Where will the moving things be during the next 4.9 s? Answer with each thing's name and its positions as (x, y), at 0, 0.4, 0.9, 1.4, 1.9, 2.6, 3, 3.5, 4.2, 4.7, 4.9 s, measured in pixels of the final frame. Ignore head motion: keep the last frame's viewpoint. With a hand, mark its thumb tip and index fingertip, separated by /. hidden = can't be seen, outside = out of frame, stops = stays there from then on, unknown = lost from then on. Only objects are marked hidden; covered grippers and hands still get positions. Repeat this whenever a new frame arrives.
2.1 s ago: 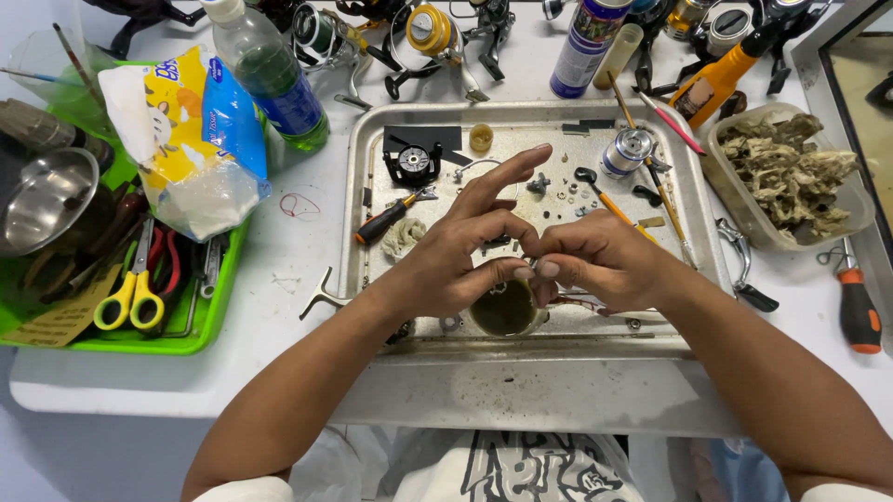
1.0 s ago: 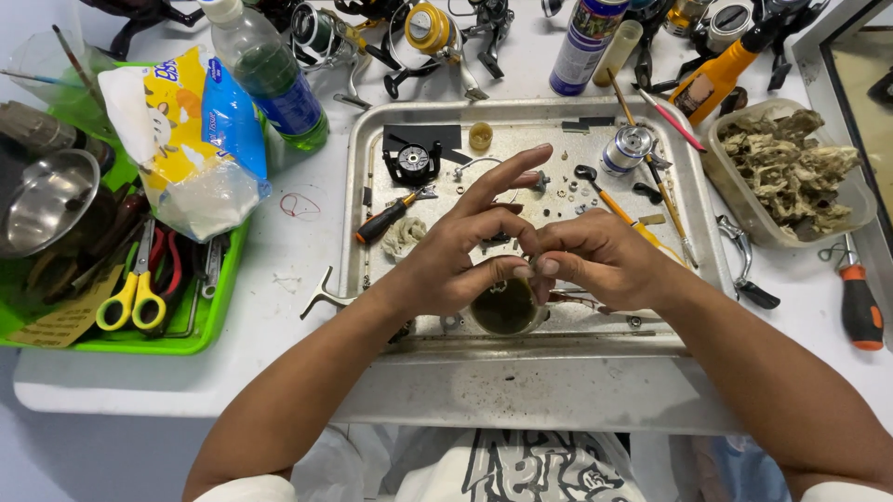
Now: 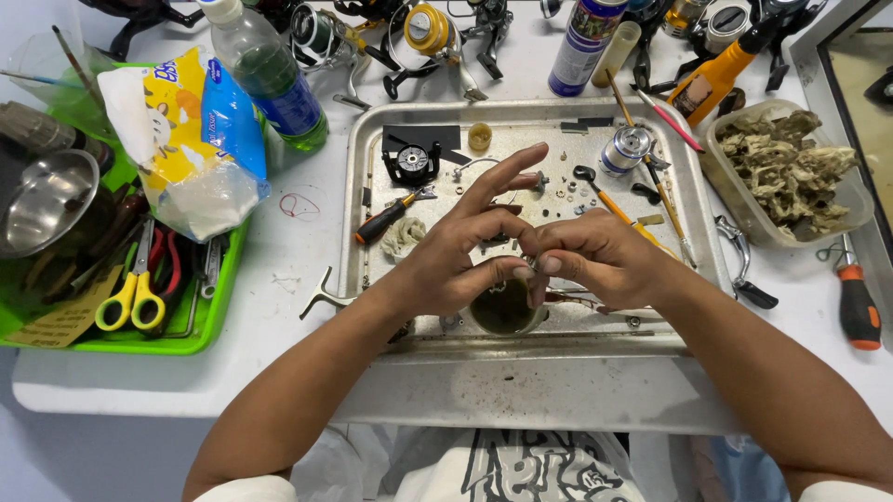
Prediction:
small piece of sandpaper: (527, 271) (529, 265) (536, 259) (534, 250) (536, 257) (529, 266) stops
right hand: (541, 265)/(532, 284) (532, 271)/(543, 287) (542, 260)/(530, 279) (547, 252)/(532, 272) (538, 249)/(540, 268) (540, 253)/(529, 261) (536, 268)/(536, 267) stops

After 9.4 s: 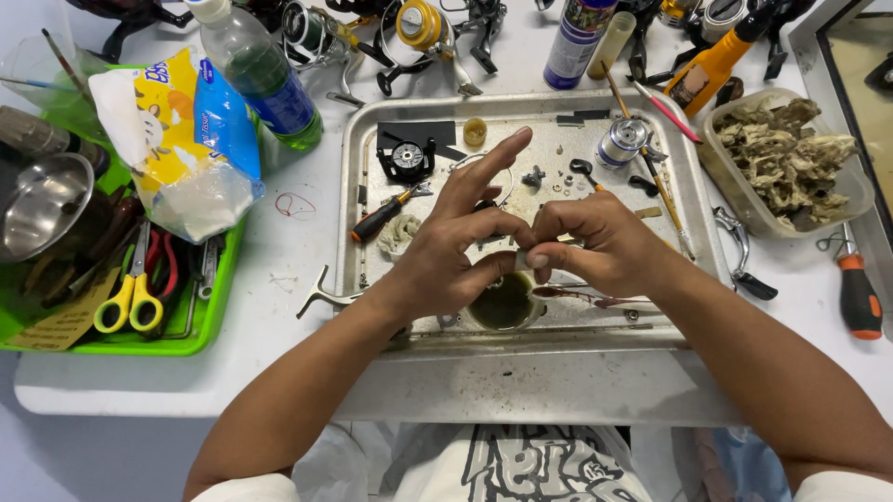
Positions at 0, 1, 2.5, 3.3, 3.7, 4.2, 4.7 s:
small piece of sandpaper: (523, 261) (531, 254) (529, 257) (528, 265) (532, 274) stops
left hand: (524, 260)/(531, 247) (529, 254)/(529, 241) (526, 259)/(527, 239) (529, 262)/(528, 252) (526, 271)/(531, 262) stops
right hand: (528, 260)/(542, 263) (538, 251)/(533, 257) (543, 250)/(529, 246) (530, 270)/(536, 259) (540, 271)/(536, 270) (534, 286)/(548, 272) (541, 272)/(544, 273)

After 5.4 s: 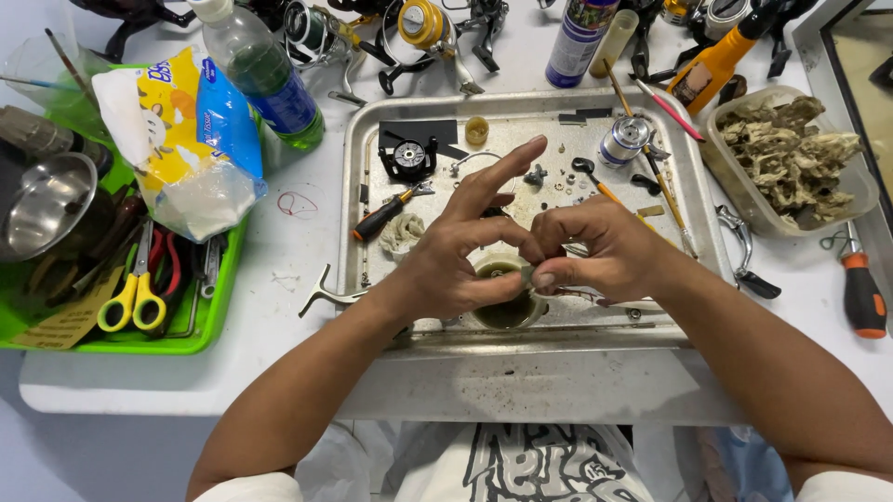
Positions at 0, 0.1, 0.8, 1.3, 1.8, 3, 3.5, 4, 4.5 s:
small metal roller: (532, 263) (532, 263) (531, 259) (531, 255) (520, 242) hidden (529, 247) (529, 248) (524, 262)
small piece of sandpaper: (527, 275) (530, 272) (530, 270) (532, 261) (536, 240) (525, 265) (547, 242) (534, 252) (527, 266)
left hand: (526, 274)/(536, 265) (526, 269)/(533, 259) (529, 268)/(532, 254) (530, 259)/(532, 249) (518, 251)/(522, 235) (523, 262)/(531, 252) (522, 255)/(528, 242) (523, 253)/(530, 237) (522, 263)/(530, 254)
right hand: (535, 279)/(561, 271) (542, 264)/(544, 269) (540, 268)/(546, 265) (540, 253)/(533, 259) (545, 237)/(534, 238) (533, 268)/(539, 266) (556, 243)/(549, 245) (541, 255)/(526, 245) (535, 268)/(532, 255)

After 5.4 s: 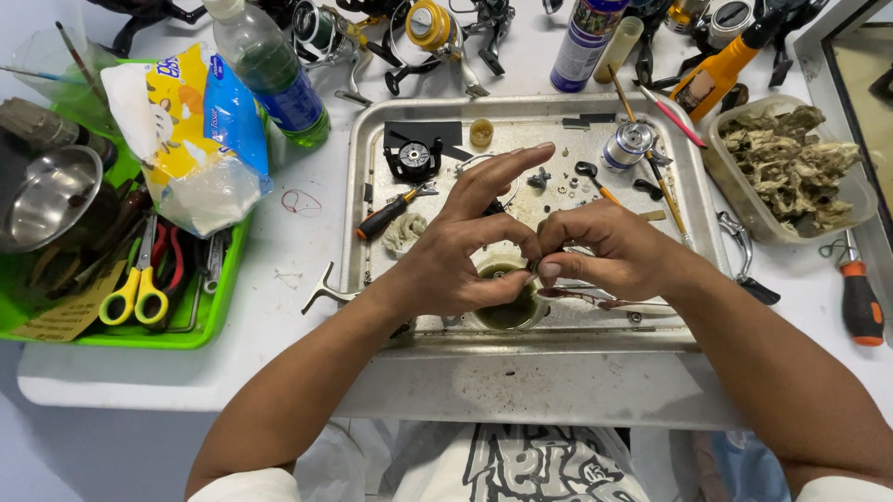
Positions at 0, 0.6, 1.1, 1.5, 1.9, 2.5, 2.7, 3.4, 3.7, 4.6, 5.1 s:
small metal roller: (533, 268) (534, 265) (532, 257) (534, 253) (535, 251) stops
small piece of sandpaper: (533, 278) (538, 272) (533, 263) (536, 262) (536, 258) (539, 255) (534, 256) (534, 256) (532, 260) (539, 245) (534, 256)
left hand: (523, 271)/(538, 259) (527, 268)/(538, 258) (529, 264)/(542, 250) (531, 262)/(542, 244) (530, 261)/(536, 249) (535, 253)/(545, 239) (532, 255)/(543, 239) (526, 256)/(538, 243) (529, 258)/(539, 246) (522, 249)/(538, 236) (524, 251)/(538, 243)
right hand: (545, 269)/(542, 272) (544, 271)/(548, 272) (542, 268)/(552, 257) (548, 261)/(543, 256) (547, 255)/(535, 256) (550, 251)/(537, 251) (541, 252)/(535, 253) (542, 256)/(535, 256) (544, 256)/(536, 256) (545, 247)/(534, 243) (541, 258)/(535, 250)

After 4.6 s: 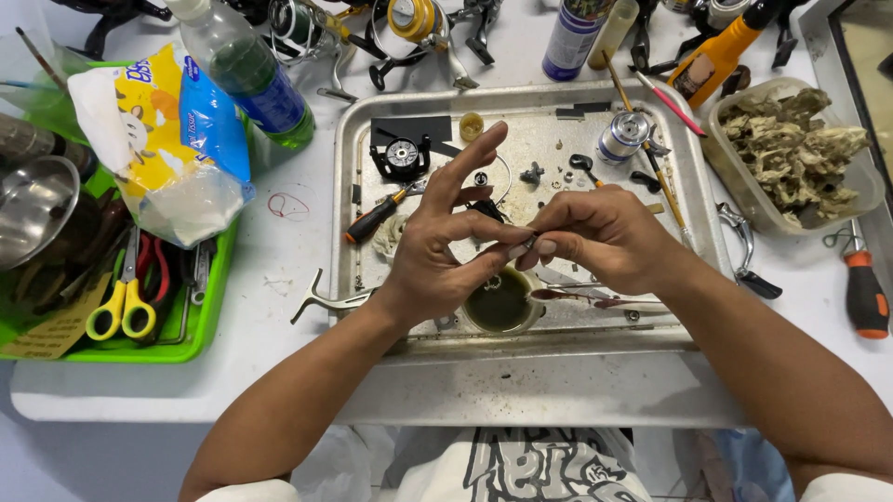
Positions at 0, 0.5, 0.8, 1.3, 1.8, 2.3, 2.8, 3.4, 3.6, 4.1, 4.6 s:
left hand: (513, 250)/(528, 238) (515, 254)/(528, 245) (515, 256)/(528, 248) (511, 254)/(524, 252) (506, 250)/(518, 251) (503, 250)/(516, 247) (512, 251)/(526, 246) (524, 270)/(530, 252) (521, 264)/(528, 246) (513, 247)/(518, 234) (521, 258)/(532, 242)
right hand: (537, 248)/(525, 243) (533, 259)/(526, 250) (531, 262)/(526, 251) (530, 262)/(527, 251) (530, 262)/(528, 249) (530, 261)/(529, 247) (527, 264)/(525, 251) (541, 265)/(534, 277) (548, 263)/(546, 276) (545, 249)/(541, 243) (534, 255)/(526, 257)

